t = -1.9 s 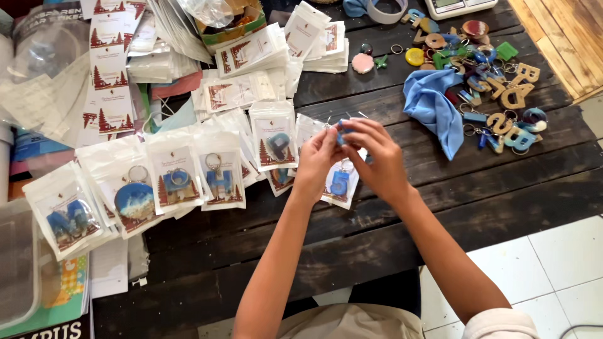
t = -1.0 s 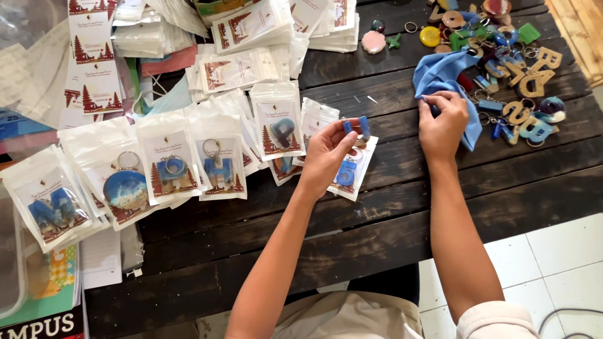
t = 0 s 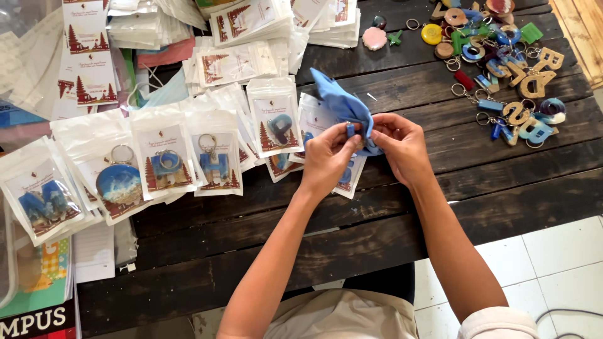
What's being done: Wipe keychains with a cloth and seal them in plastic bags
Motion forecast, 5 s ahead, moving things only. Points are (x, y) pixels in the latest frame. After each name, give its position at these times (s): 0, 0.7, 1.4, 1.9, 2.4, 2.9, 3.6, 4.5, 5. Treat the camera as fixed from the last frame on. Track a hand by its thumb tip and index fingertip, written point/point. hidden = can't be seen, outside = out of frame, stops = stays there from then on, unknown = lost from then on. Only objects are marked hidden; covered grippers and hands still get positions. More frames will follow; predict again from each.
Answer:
blue cloth: (347, 106) (346, 112) (349, 114) (347, 111) (345, 113) (347, 113) (348, 113) (371, 114) (368, 116)
blue and wood H-shaped keychain: (353, 130) (357, 135) (358, 137) (354, 134) (358, 135) (358, 134) (355, 133) (353, 120) (360, 120)
left hand: (360, 137)/(360, 124) (362, 141)/(365, 134) (363, 143)/(366, 138) (356, 139)/(360, 131) (355, 136)/(363, 130) (356, 137)/(363, 131) (355, 137)/(363, 129) (356, 135)/(349, 128) (356, 137)/(359, 129)
right hand: (368, 133)/(369, 119) (365, 134)/(368, 128) (370, 133)/(376, 137) (357, 151)/(368, 136) (361, 150)/(368, 141) (361, 150)/(371, 138) (359, 153)/(369, 138) (363, 139)/(369, 131) (370, 130)/(370, 125)

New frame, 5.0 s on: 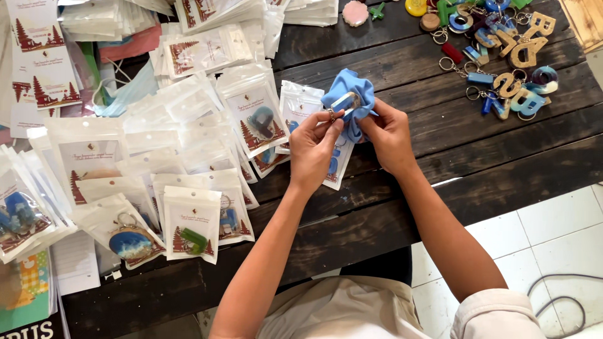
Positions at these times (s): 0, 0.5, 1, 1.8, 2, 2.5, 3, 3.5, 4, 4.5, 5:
blue cloth: (352, 99) (351, 100) (351, 101) (420, 73) (440, 58) stops
blue and wood H-shaped keychain: (344, 104) (344, 103) (344, 104) (349, 110) (356, 128) (380, 105) (377, 107) (375, 107) stops
small printed plastic zip bag: hidden hidden hidden hidden hidden hidden outside outside outside outside (379, 160)
left hand: (341, 122)/(344, 113) (341, 122)/(343, 115) (341, 123)/(343, 116) (340, 120)/(345, 111) (346, 123)/(354, 120) (352, 130)/(350, 131) (376, 157)/(370, 171) (378, 230)/(359, 242) (379, 228)/(359, 239) (381, 226)/(361, 239) (355, 140)/(400, 191)
right hand: (356, 114)/(355, 109) (356, 115)/(356, 117) (356, 117)/(357, 118) (427, 81)/(433, 71) (451, 82)/(445, 71) (388, 97)/(389, 98) (388, 85)/(389, 81) outside/(277, 19) outside/(263, 10) outside (404, 126)/(402, 135)

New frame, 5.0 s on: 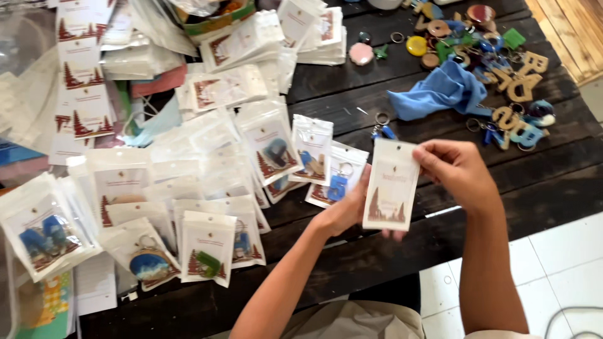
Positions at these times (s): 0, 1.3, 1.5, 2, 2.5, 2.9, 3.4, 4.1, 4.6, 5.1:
blue and wood H-shaped keychain: (383, 132) (392, 134) (404, 134) (420, 131) (412, 140) (408, 147) (431, 148) (406, 175) (396, 189) (391, 201)
small printed plastic zip bag: (391, 186) (364, 191) (364, 192) (364, 193) (365, 193) (365, 193) (369, 196) (374, 210) stops
left hand: (367, 166)/(412, 215) (350, 168)/(392, 174) (344, 168)/(393, 175) (345, 170)/(397, 176) (346, 171)/(397, 176) (343, 171)/(397, 178) (355, 175)/(399, 180) (377, 193)/(409, 188) (379, 198)/(409, 198) (378, 196)/(413, 200)
right hand: (414, 154)/(412, 162) (386, 144)/(396, 123) (400, 144)/(410, 116) (422, 138)/(429, 118) (405, 146)/(415, 147) (400, 151)/(415, 151) (418, 156)/(438, 154) (404, 186)/(416, 178) (415, 193)/(398, 184) (407, 190)/(396, 187)

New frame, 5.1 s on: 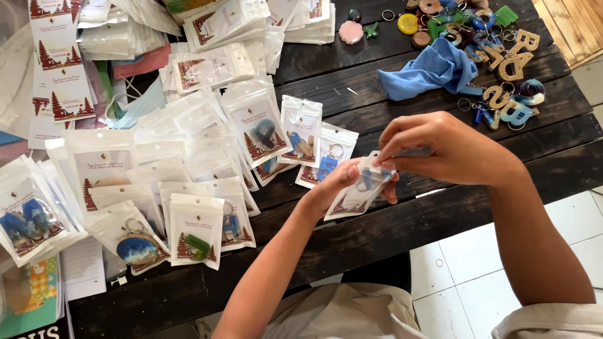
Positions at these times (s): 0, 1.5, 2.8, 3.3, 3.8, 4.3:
blue and wood H-shaped keychain: (371, 178) (354, 177) (353, 176) (334, 83) (297, 86) (301, 81)
small printed plastic zip bag: (357, 188) (353, 160) (353, 160) (333, 69) (295, 78) (299, 72)
left hand: (359, 173)/(394, 178) (326, 125)/(371, 133) (325, 137)/(340, 127) (392, 211)/(386, 218) (388, 230)/(373, 238) (391, 230)/(371, 236)
right hand: (388, 167)/(377, 165) (354, 150)/(362, 114) (375, 170)/(372, 168) (353, 79)/(355, 78) (317, 87)/(318, 86) (397, 55)/(399, 55)

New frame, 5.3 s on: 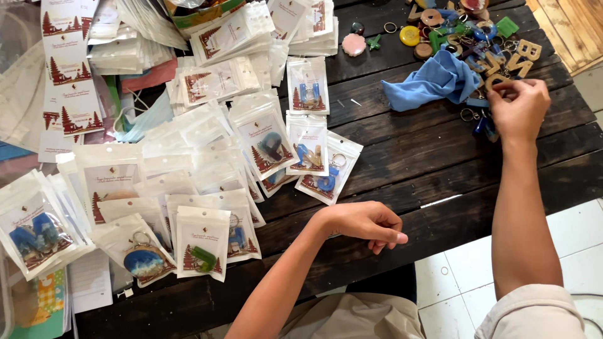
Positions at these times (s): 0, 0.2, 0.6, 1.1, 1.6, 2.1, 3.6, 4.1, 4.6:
blue and wood D-shaped keychain: (497, 85) (496, 85) (496, 73) (481, 83) (428, 122) (410, 140) (469, 108) (496, 89) (493, 92)
blue and wood A-shaped keychain: hidden hidden hidden (412, 113) (371, 149) (368, 163) (369, 151) (364, 151) (372, 151)
left hand: (404, 240)/(386, 247) (405, 242)/(386, 248) (406, 233)/(400, 242) (401, 192)/(406, 193) (385, 167)/(379, 147) (382, 166)/(375, 157) (369, 157)/(358, 149) (364, 157)/(357, 140) (365, 158)/(367, 143)
right hand: (490, 90)/(495, 87) (484, 88)/(495, 86) (506, 70)/(500, 79) (502, 78)/(490, 85) (448, 114)/(437, 124) (430, 130)/(416, 137) (487, 100)/(475, 105) (513, 85)/(504, 93) (467, 88)/(465, 81)

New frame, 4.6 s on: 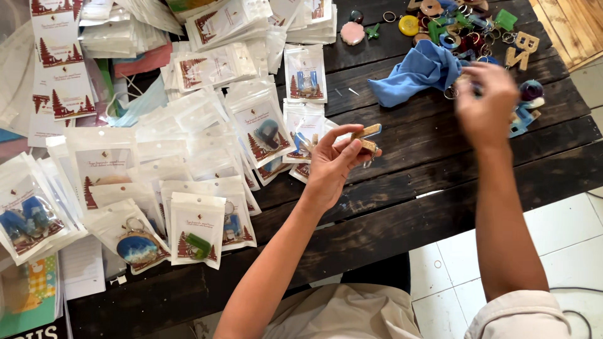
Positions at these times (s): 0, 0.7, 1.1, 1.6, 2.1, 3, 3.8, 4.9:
blue cloth: (417, 74) (395, 127) (387, 156) (383, 160) (382, 163) (377, 173) stops
blue and wood A-shaped keychain: (367, 137) (361, 140) (334, 119) (338, 125) (348, 133) (349, 132) (355, 133) (358, 132)
left hand: (360, 144)/(362, 130) (356, 142)/(353, 134) (326, 127)/(326, 119) (338, 132)/(343, 128) (353, 139)/(350, 132) (357, 144)/(351, 116) (359, 143)/(358, 141) (360, 142)/(364, 128)
right hand: (462, 78)/(462, 71) (406, 100)/(408, 107) (406, 111)/(403, 120) (395, 116)/(393, 124) (390, 121)/(389, 129) (360, 147)/(370, 144) (367, 133)/(380, 148) (396, 122)/(379, 115)

